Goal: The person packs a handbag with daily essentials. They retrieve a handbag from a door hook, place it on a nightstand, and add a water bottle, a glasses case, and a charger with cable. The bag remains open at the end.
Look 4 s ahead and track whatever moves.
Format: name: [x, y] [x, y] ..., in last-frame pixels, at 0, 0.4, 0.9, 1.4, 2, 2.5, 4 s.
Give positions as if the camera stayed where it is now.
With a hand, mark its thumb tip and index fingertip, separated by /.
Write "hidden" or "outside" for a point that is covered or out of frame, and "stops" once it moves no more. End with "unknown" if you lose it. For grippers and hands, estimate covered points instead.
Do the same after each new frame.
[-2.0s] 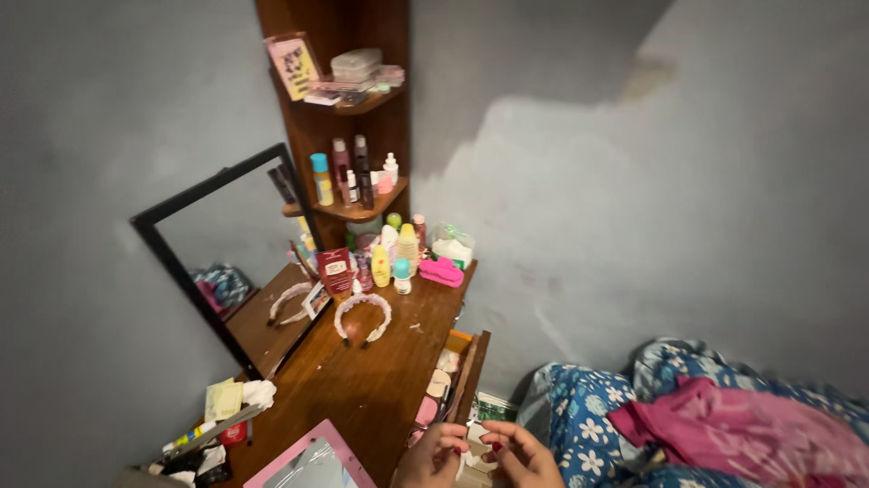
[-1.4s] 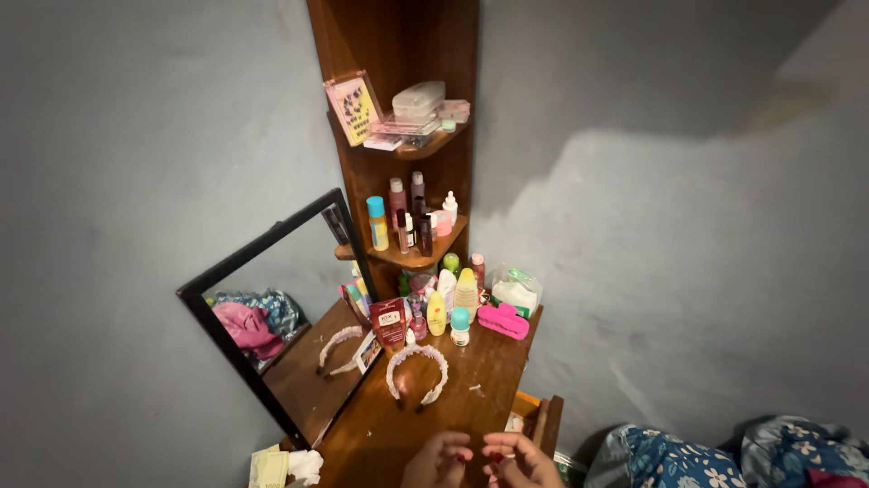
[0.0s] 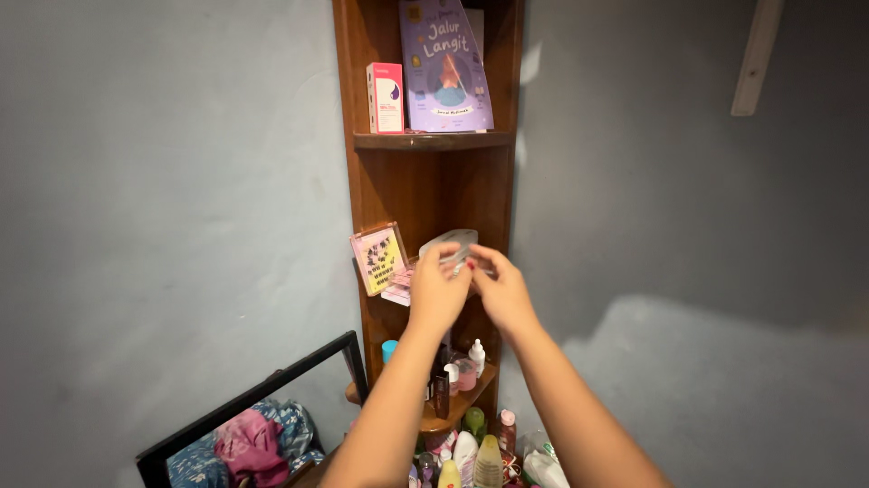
translucent white glasses case: [449, 245] [456, 238] [456, 241] [457, 253] [451, 274] [462, 404] [465, 435]
left hand: [470, 265]/[456, 248] [455, 247]/[442, 223] [449, 258]/[437, 232] [450, 264]/[438, 244] [461, 316]/[424, 278] [417, 400]/[459, 373] [448, 472]/[443, 423]
right hand: [473, 266]/[471, 249] [470, 246]/[469, 229] [470, 259]/[469, 246] [469, 272]/[469, 259] [476, 277]/[486, 254] [486, 394]/[469, 373] [534, 381]/[541, 359]

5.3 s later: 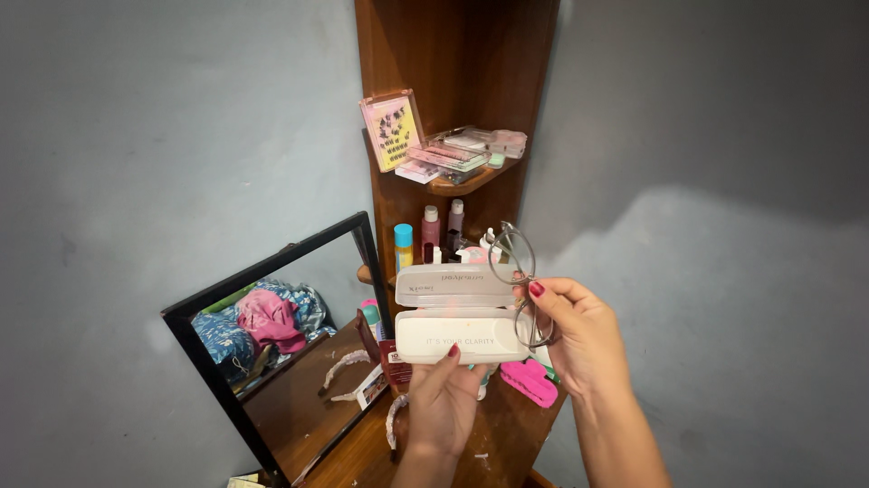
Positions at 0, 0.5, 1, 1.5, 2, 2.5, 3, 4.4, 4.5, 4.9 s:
translucent white glasses case: [462, 320] [457, 327] [437, 323] [424, 329] [400, 339] [403, 340] [424, 330] [435, 322] stops
dark-framed eyeglasses: [523, 285] [579, 248] [533, 175] [498, 402] [467, 446] [471, 453] [451, 448] stops
clear pink-framed eyeglasses: hidden hidden hidden hidden hidden hidden hidden [431, 161] [429, 162] [449, 130]
left hand: [455, 348]/[438, 305] [449, 358]/[442, 319] [429, 355]/[418, 316] [415, 359]/[408, 320] [390, 365]/[385, 334] [392, 366]/[390, 335] [414, 360]/[402, 326] [422, 346]/[403, 315] stops
right hand: [539, 288]/[535, 287] [592, 257]/[579, 254] [548, 186]/[540, 178] [510, 408]/[501, 397] [474, 463]/[477, 459] [480, 473]/[486, 470] [494, 361]/[491, 356] [439, 154]/[432, 147] [434, 156]/[427, 152] [445, 119]/[453, 116]

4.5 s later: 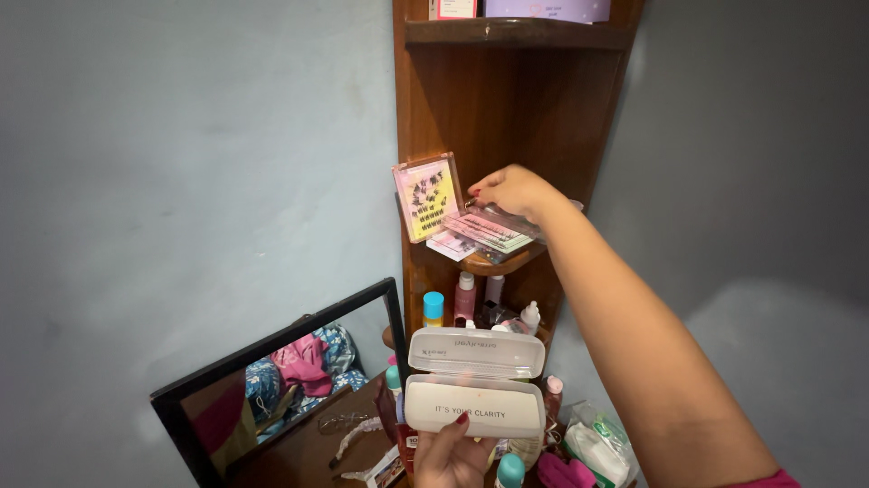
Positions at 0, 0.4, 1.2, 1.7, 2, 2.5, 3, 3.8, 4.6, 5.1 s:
translucent white glasses case: [475, 386] [475, 384] [486, 393] [512, 395] [514, 397] [518, 404] [514, 397] [506, 404] [507, 418] outside
clear pink-framed eyeglasses: [471, 203] [496, 172] [540, 271] [525, 401] [520, 405] [521, 420] [512, 417] hidden hidden hidden
left hand: [459, 416]/[439, 375] [462, 418]/[441, 369] [469, 427]/[463, 380] [497, 435]/[489, 385] [498, 435]/[492, 385] [498, 438]/[495, 393] [496, 430]/[492, 386] [504, 435]/[477, 384] [489, 432]/[479, 385] outside/[380, 457]
right hand: [478, 198]/[470, 193] [494, 162]/[501, 158] [611, 292]/[604, 270] [603, 401]/[587, 384] [595, 408]/[579, 388] [589, 436]/[574, 404] [580, 434]/[562, 404] [540, 436]/[532, 408] [544, 447]/[523, 407] outside/[496, 435]

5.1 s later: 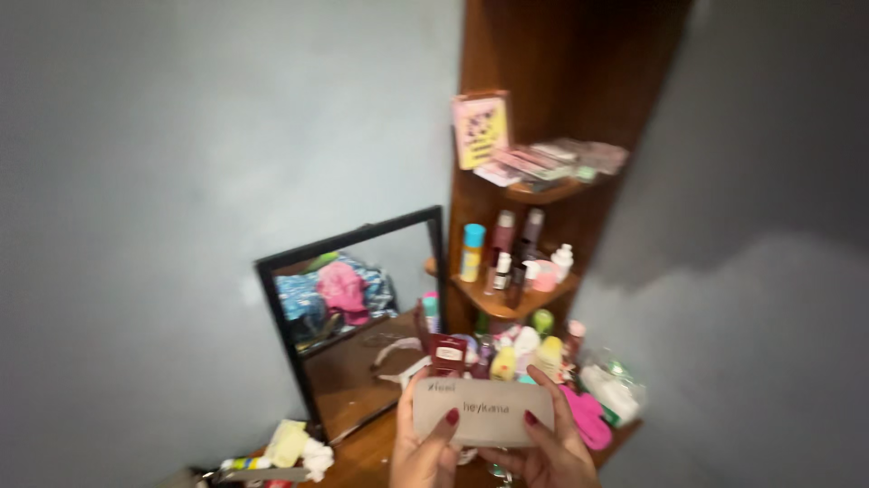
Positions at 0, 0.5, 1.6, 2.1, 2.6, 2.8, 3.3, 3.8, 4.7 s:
translucent white glasses case: [482, 412] [299, 487] hidden hidden hidden hidden hidden hidden hidden
left hand: [452, 414]/[426, 370] outside/[220, 459] unknown
right hand: [528, 407]/[530, 364] [371, 447]/[354, 404] unknown

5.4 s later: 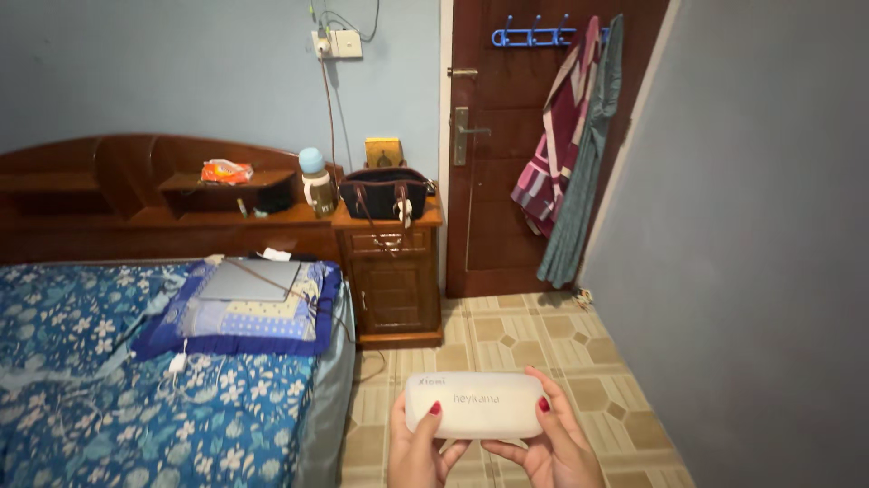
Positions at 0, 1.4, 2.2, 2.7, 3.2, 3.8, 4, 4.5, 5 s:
translucent white glasses case: [475, 404] [434, 173] [404, 138] [392, 128] [390, 142] [389, 167] [389, 164] [387, 164] [387, 175]
left hand: [434, 400]/[421, 381] [419, 172]/[410, 171] [391, 137]/[384, 138] [377, 124]/[372, 126] [382, 140]/[372, 138] [375, 186]/[377, 188] [372, 194]/[375, 194] [380, 198]/[377, 195] [378, 198]/[381, 200]
right hand: [544, 398]/[529, 364] [461, 167]/[454, 162] [424, 129]/[417, 130] [408, 121]/[403, 123] [405, 140]/[399, 147] [400, 158]/[398, 163] [399, 156]/[397, 161] [398, 155]/[395, 160] [395, 171]/[395, 170]

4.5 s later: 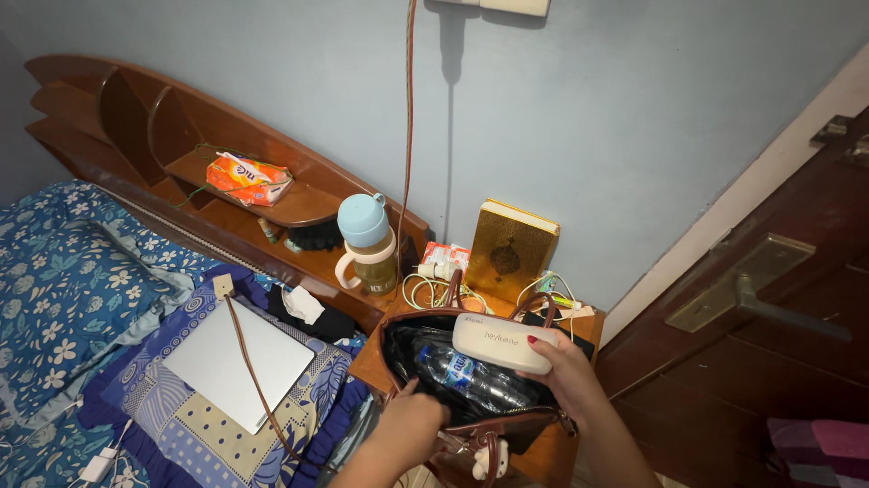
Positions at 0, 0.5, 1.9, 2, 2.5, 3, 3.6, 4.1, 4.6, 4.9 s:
translucent white glasses case: [502, 343] [488, 376] [483, 412] [481, 413] hidden hidden hidden hidden hidden hidden
left hand: [438, 452]/[437, 431] [439, 431]/[446, 431] [438, 431]/[450, 429] [439, 430]/[451, 430] [440, 429]/[453, 429] [464, 439]/[463, 429] [492, 409]/[477, 418] [487, 403]/[492, 395] [513, 318]/[519, 310] [520, 304]/[524, 300]
right hand: [536, 338]/[526, 333] [508, 383]/[514, 364] [523, 414]/[508, 396] [521, 416]/[495, 384] [510, 408]/[503, 373] [503, 405]/[502, 394] [516, 408]/[508, 404] [513, 408]/[508, 403] [587, 342]/[581, 338] [579, 344]/[573, 342]

